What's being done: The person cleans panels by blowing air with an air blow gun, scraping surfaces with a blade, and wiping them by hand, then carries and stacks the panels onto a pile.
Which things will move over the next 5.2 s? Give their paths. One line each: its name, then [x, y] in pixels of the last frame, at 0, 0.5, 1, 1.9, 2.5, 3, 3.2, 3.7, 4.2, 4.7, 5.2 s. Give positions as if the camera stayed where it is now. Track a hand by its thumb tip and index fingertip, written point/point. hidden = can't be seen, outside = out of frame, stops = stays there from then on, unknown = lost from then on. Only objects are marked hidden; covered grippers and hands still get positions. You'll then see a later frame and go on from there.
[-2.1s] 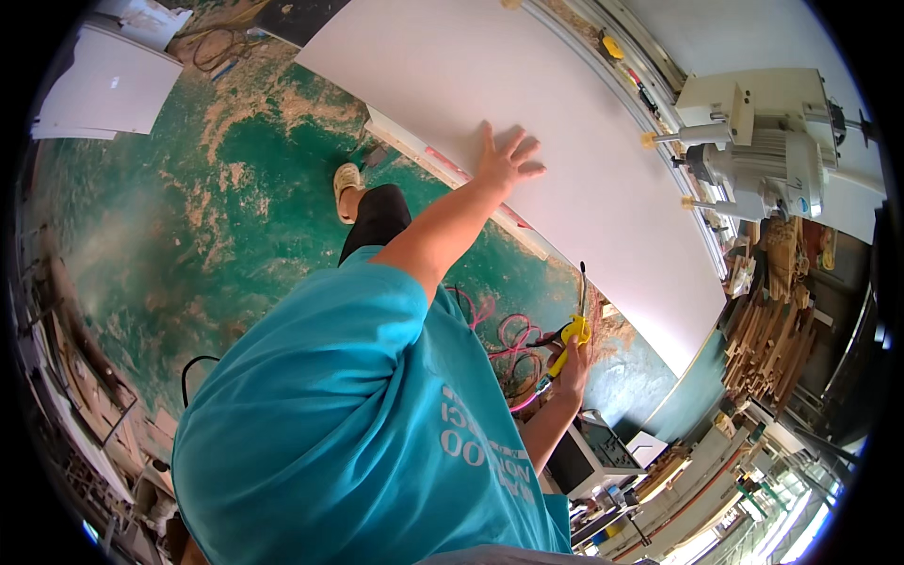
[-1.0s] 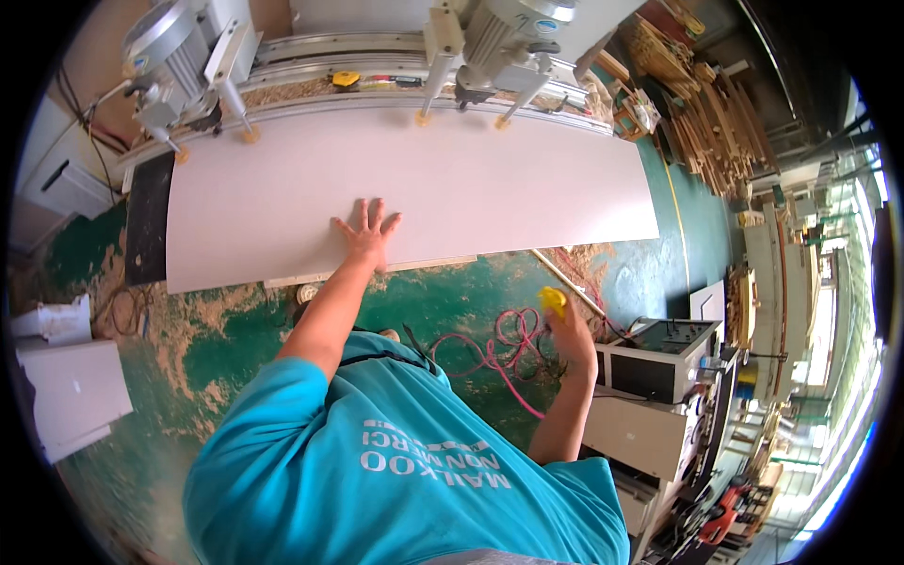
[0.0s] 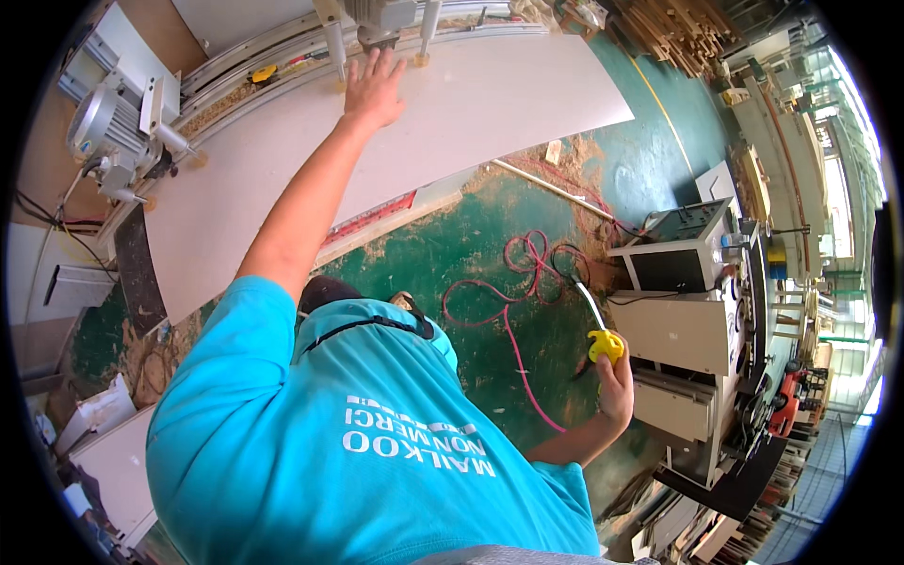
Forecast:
long pale laminated panel: [360, 148] [360, 148] [360, 148] [420, 134] [363, 148] [298, 208] [290, 208] [295, 171] [295, 171] [295, 171] [308, 175]
yellow air blow gun with pink hose: [605, 346] [638, 257] [471, 300] [655, 131] [455, 94] [627, 106] [561, 113] [277, 161] [302, 140] stops
yellow and black tape measure: [263, 73] [263, 73] [263, 73] [263, 73] [263, 73] [263, 73] [263, 73] [272, 65] [315, 122] [333, 141] [290, 87]
left hand: [398, 99]/[403, 58] [354, 266]/[360, 251] [319, 249]/[320, 248] [318, 238]/[326, 240] [371, 203]/[381, 207] [197, 311]/[216, 311] [193, 298]/[206, 315] [271, 66]/[263, 63] [314, 111]/[316, 111] [351, 131]/[346, 139] [294, 85]/[287, 92]
right hand: [601, 353]/[603, 331] [626, 264]/[635, 260] [480, 299]/[472, 285] [646, 139]/[652, 137] [460, 102]/[452, 102] [605, 107]/[610, 107] [552, 110]/[551, 110] [296, 176]/[276, 159] [323, 96]/[324, 103] [494, 99]/[493, 99] [495, 134]/[506, 155]

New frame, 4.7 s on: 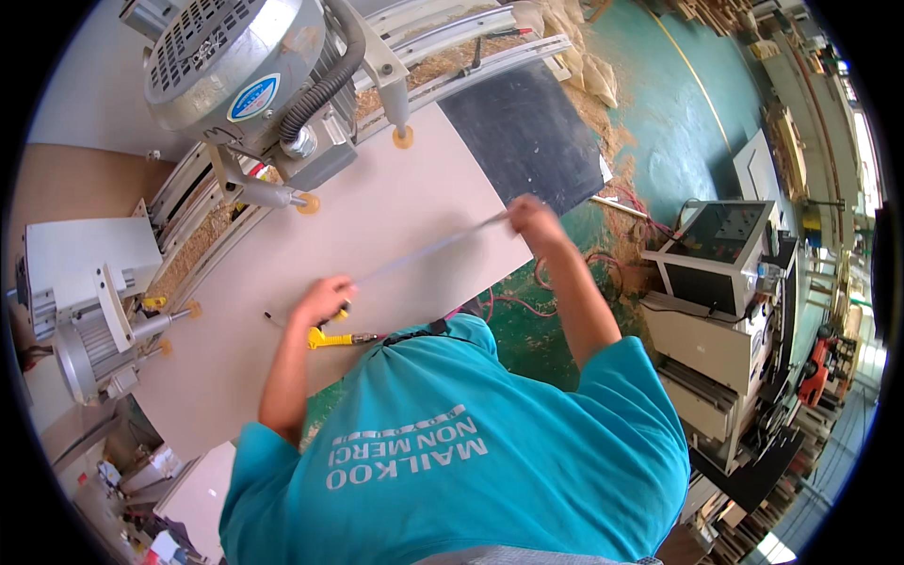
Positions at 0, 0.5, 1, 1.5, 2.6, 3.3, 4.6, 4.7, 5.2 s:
long pale laminated panel: [314, 261] [325, 281] [317, 293] [312, 290] [303, 293] [262, 365] [283, 350] [277, 346] [289, 322]
yellow air blow gun with pink hose: [322, 338] [322, 338] [322, 338] [322, 338] [322, 338] [310, 365] [527, 441] [520, 456] [517, 512]
yellow and black tape measure: [339, 308] [272, 222] [265, 242] [253, 239] [250, 245] [246, 234] stops
left hand: [353, 288]/[351, 288] [275, 215]/[272, 220] [268, 238]/[267, 245] [257, 233]/[256, 240] [255, 240]/[247, 245] [278, 305]/[249, 290] [355, 384]/[341, 347] [351, 387]/[338, 343] [351, 324]/[322, 301]
right hand: [505, 216]/[505, 210] [511, 238]/[525, 252] [500, 244]/[515, 259] [497, 247]/[509, 264] [508, 237]/[515, 251] [338, 352]/[318, 330] [526, 423]/[533, 408] [520, 439]/[526, 422] [515, 494]/[515, 479]

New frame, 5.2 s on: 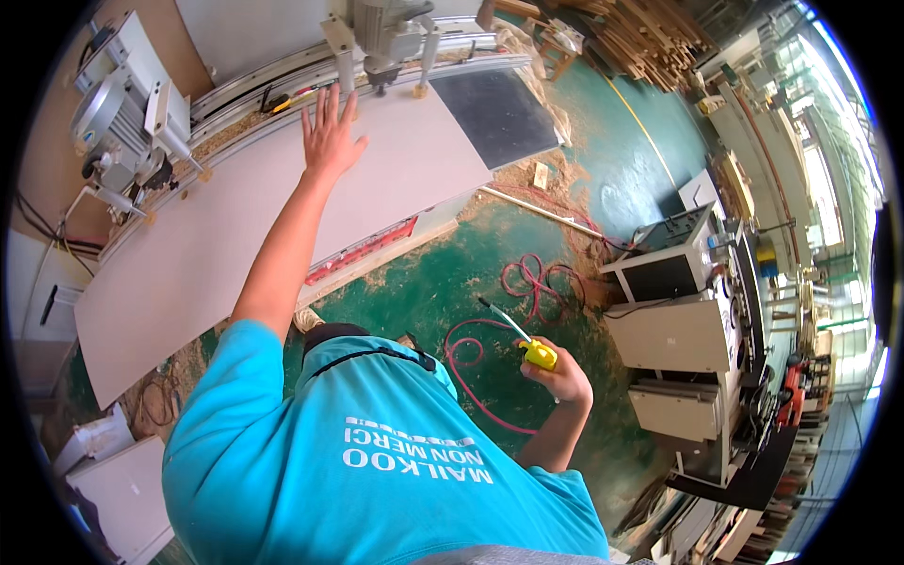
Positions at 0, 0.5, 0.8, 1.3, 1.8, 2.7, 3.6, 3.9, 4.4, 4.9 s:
long pale laminated panel: [268, 219] [268, 219] [268, 219] [287, 212] [330, 215] [302, 255] [421, 236] [416, 235] [380, 221] [374, 193]
yellow air blow gun with pink hose: [538, 355] [480, 382] [528, 354] [489, 260] [600, 175] [414, 120] [601, 235] [572, 238] [588, 252] [522, 184]
left hand: [362, 141]/[354, 98] [388, 232]/[389, 209] [343, 293]/[338, 288] [285, 258]/[289, 258] [332, 273]/[326, 280] [284, 342]/[303, 349] [326, 297]/[328, 276] [321, 283]/[325, 263] [322, 315]/[324, 293] [359, 279]/[363, 274]
right hand: [524, 368]/[520, 346] [484, 391]/[485, 370] [515, 366]/[519, 348] [503, 257]/[499, 237] [596, 185]/[588, 181] [408, 130]/[412, 120] [599, 211]/[600, 207] [567, 222]/[568, 212] [595, 247]/[591, 234] [521, 192]/[516, 192]

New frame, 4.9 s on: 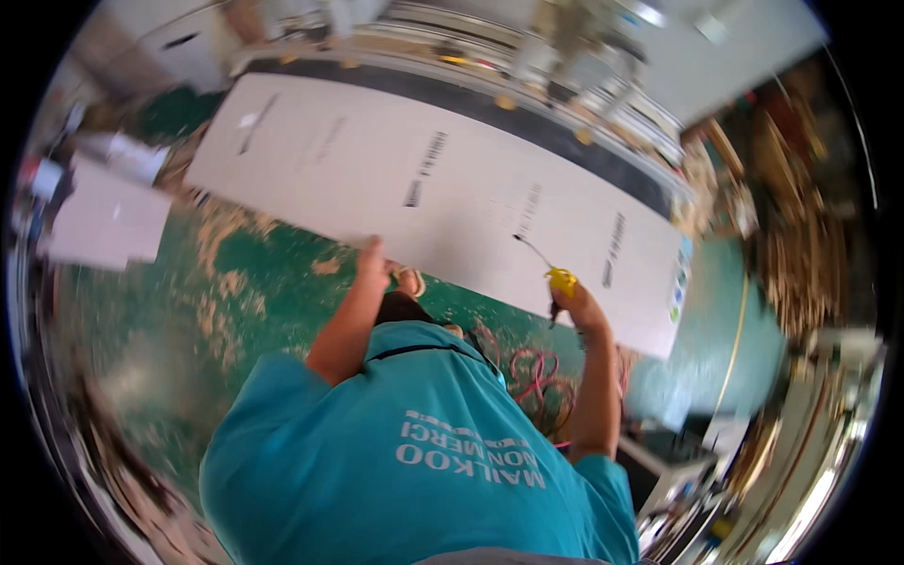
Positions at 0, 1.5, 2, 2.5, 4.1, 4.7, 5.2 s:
long pale laminated panel: [459, 186] [588, 205] stops
yellow air blow gun with pink hose: [562, 282] [533, 194] [577, 197] [591, 206] [590, 202] stops
small metal scraper blade: hidden [672, 224] [690, 203] [687, 219] [689, 226] [687, 244] [681, 284]
left hand: [377, 234]/[385, 234] [541, 208]/[532, 211] [582, 213]/[575, 216] [596, 219]/[591, 224] [597, 215]/[590, 221] stops
right hand: [553, 287]/[550, 284] [671, 230]/[671, 233] [690, 216]/[688, 213] [689, 229]/[688, 226] [687, 226]/[686, 231] [685, 243]/[684, 245] [682, 281]/[680, 284]

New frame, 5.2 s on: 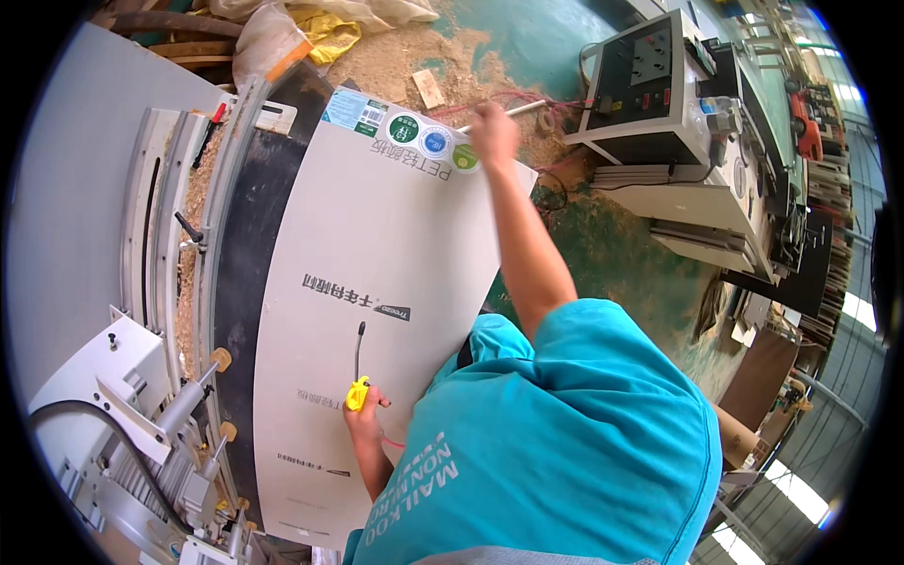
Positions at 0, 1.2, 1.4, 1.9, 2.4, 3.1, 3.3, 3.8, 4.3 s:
yellow air blow gun with pink hose: [356, 395] [351, 395] [354, 395] [367, 379] [365, 388] [375, 388] [381, 387] [377, 411] [372, 418]
small metal scraper blade: [472, 113] [408, 103] [405, 113] [398, 138] [391, 164] [514, 159] [519, 166] [531, 183] [471, 253]
left hand: [372, 383]/[378, 391] [369, 385]/[374, 393] [370, 385]/[375, 392] [385, 373]/[387, 381] [383, 377]/[386, 387] [391, 378]/[397, 388] [398, 374]/[401, 385] [392, 402]/[394, 410] [390, 412]/[391, 419]
right hand: [467, 113]/[471, 113] [429, 119]/[429, 118] [534, 170]/[535, 167] [497, 144]/[499, 144] [413, 163]/[404, 158] [527, 163]/[522, 163] [585, 209]/[584, 205] [542, 195]/[534, 188] [491, 258]/[488, 253]

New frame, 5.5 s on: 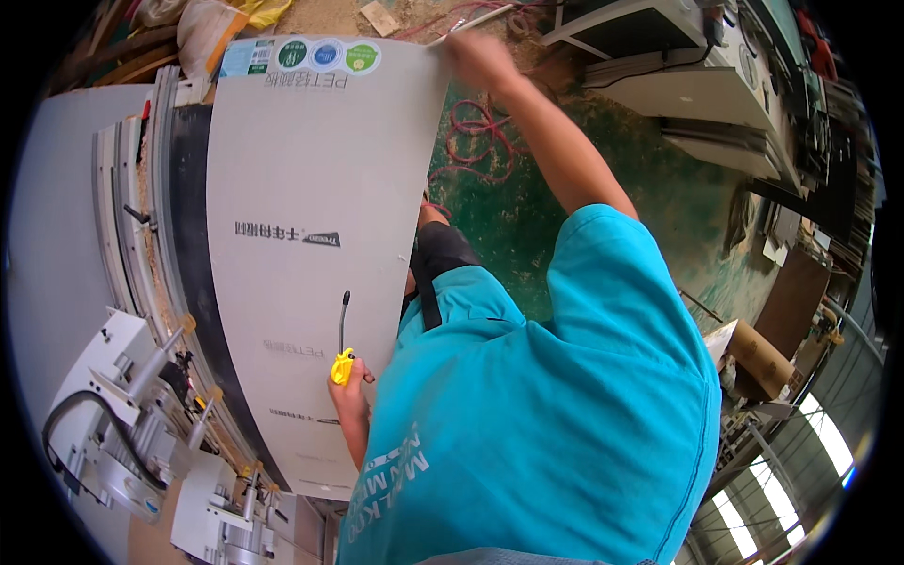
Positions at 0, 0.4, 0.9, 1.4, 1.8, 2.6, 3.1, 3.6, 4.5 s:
yellow air blow gun with pink hose: [342, 369] [349, 407] [378, 455] [422, 493] [414, 501] [415, 519] [418, 505] [374, 481] [349, 429]
small metal scraper blade: [438, 49] [389, 223] [390, 304] [395, 388] [378, 432] [384, 485] [425, 461] [537, 435] [358, 303]
left hand: [357, 356]/[363, 366] [359, 399]/[365, 404] [386, 448]/[390, 450] [426, 487]/[430, 488] [417, 498]/[421, 499] [416, 515]/[421, 515] [425, 506]/[424, 503] [381, 478]/[387, 477] [356, 422]/[360, 421]
right hand: [462, 42]/[463, 38] [411, 226]/[406, 222] [399, 308]/[405, 302] [395, 393]/[402, 387] [386, 435]/[386, 431] [390, 481]/[388, 480] [423, 464]/[423, 459] [536, 436]/[535, 435] [371, 305]/[367, 297]

